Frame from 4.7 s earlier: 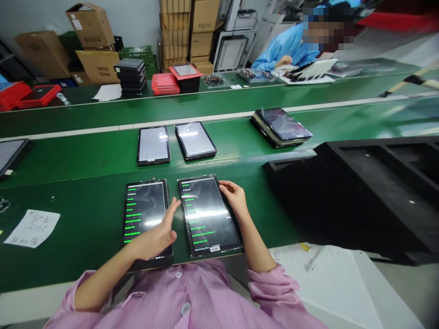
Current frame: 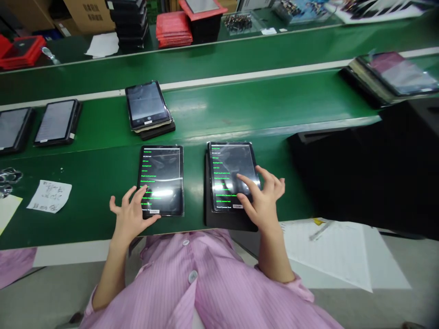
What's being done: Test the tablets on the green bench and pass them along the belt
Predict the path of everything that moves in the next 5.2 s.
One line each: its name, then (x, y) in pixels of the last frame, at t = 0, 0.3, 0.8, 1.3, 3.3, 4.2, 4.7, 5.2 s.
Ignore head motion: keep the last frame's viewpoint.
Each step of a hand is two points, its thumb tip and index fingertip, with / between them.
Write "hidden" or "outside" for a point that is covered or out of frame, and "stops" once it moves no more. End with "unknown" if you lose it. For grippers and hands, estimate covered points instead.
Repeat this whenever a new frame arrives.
black tablet: (161, 181) (161, 180) (161, 179) (160, 180) (151, 186) (149, 182) (152, 183) (151, 192)
left hand: (159, 211)/(146, 189) (151, 209)/(139, 184) (151, 200)/(142, 178) (169, 175)/(172, 157) (190, 142)/(186, 145) (163, 146)/(161, 145) (165, 147)/(163, 146) (160, 164)/(158, 152)
right hand: (237, 192)/(237, 177) (238, 190)/(237, 174) (228, 188)/(227, 174) (248, 166)/(248, 148) (261, 129)/(252, 142) (248, 134)/(246, 145) unknown

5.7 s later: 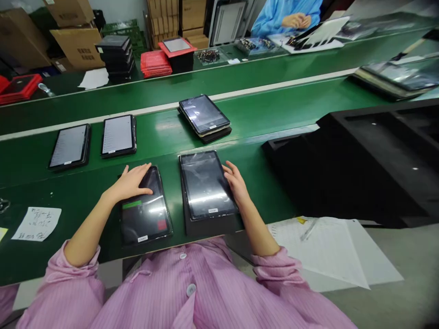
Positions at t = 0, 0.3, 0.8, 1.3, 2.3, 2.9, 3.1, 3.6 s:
black tablet: (206, 185) (197, 186) stops
left hand: (152, 187)/(151, 164) (153, 198)/(154, 164) (152, 196)/(160, 178) (151, 196)/(160, 177) (151, 195)/(161, 183) (151, 195)/(160, 178) (145, 194)/(149, 171) (132, 190)/(132, 169)
right hand: (224, 172)/(225, 160) (207, 177)/(212, 159) (209, 170)/(210, 164) (209, 171)/(209, 164) (210, 171)/(208, 162) (210, 172)/(206, 161) (210, 171)/(207, 161) (186, 193)/(184, 191)

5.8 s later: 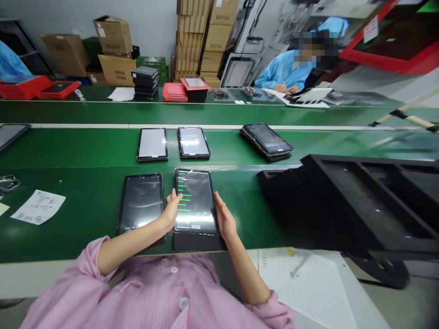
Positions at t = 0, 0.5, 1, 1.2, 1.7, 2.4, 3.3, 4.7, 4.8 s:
black tablet: (195, 201) (148, 200) (123, 175) (117, 156) (181, 137) stops
black tablet: (152, 143) (152, 143) (152, 143) (152, 143) (152, 143) (184, 137) (154, 193) (155, 200) (154, 200)
black tablet: (193, 142) (193, 142) (193, 142) (193, 142) (218, 138) (227, 147) (221, 215) (196, 202) (195, 203)
right hand: (223, 204)/(215, 194) (167, 202)/(169, 188) (169, 181)/(163, 178) (199, 165)/(197, 164) (228, 147)/(222, 150) (230, 163)/(230, 170) (240, 249)/(233, 248) (196, 232)/(193, 219) (196, 232)/(195, 219)

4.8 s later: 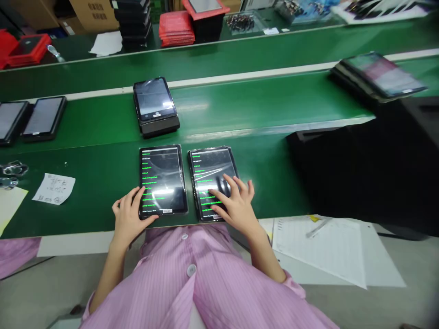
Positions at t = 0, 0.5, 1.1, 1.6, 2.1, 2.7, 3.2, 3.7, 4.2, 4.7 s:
left hand: (155, 211)/(143, 188) (156, 206)/(143, 182) (155, 190)/(143, 174) (179, 168)/(174, 163) (170, 158)/(169, 154) (181, 136)/(177, 145) (191, 132)/(178, 149) (189, 162)/(194, 150) (186, 154)/(186, 144) (169, 151)/(171, 145)
right hand: (212, 204)/(210, 191) (219, 197)/(220, 183) (224, 183)/(225, 169) (218, 161)/(215, 154) (235, 139)/(221, 146) (230, 145)/(222, 154) (231, 143)/(220, 150) (232, 137)/(229, 149) (225, 142)/(227, 141) (221, 154)/(230, 134)

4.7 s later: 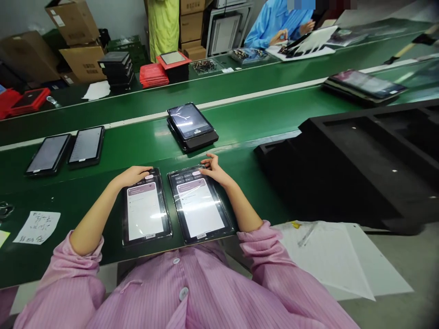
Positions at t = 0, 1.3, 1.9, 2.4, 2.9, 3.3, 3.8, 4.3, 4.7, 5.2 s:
black tablet: (145, 207) (134, 215) stops
black tablet: (200, 203) (187, 202) stops
left hand: (151, 175)/(154, 170) (148, 199)/(152, 188) (143, 204)/(148, 176) (144, 204)/(152, 187) (144, 203)/(151, 186) (145, 204)/(152, 186) (143, 204)/(151, 186) stops
right hand: (199, 173)/(204, 154) (207, 196)/(204, 178) (200, 186)/(198, 180) (197, 183)/(199, 181) (197, 184)/(197, 178) stops

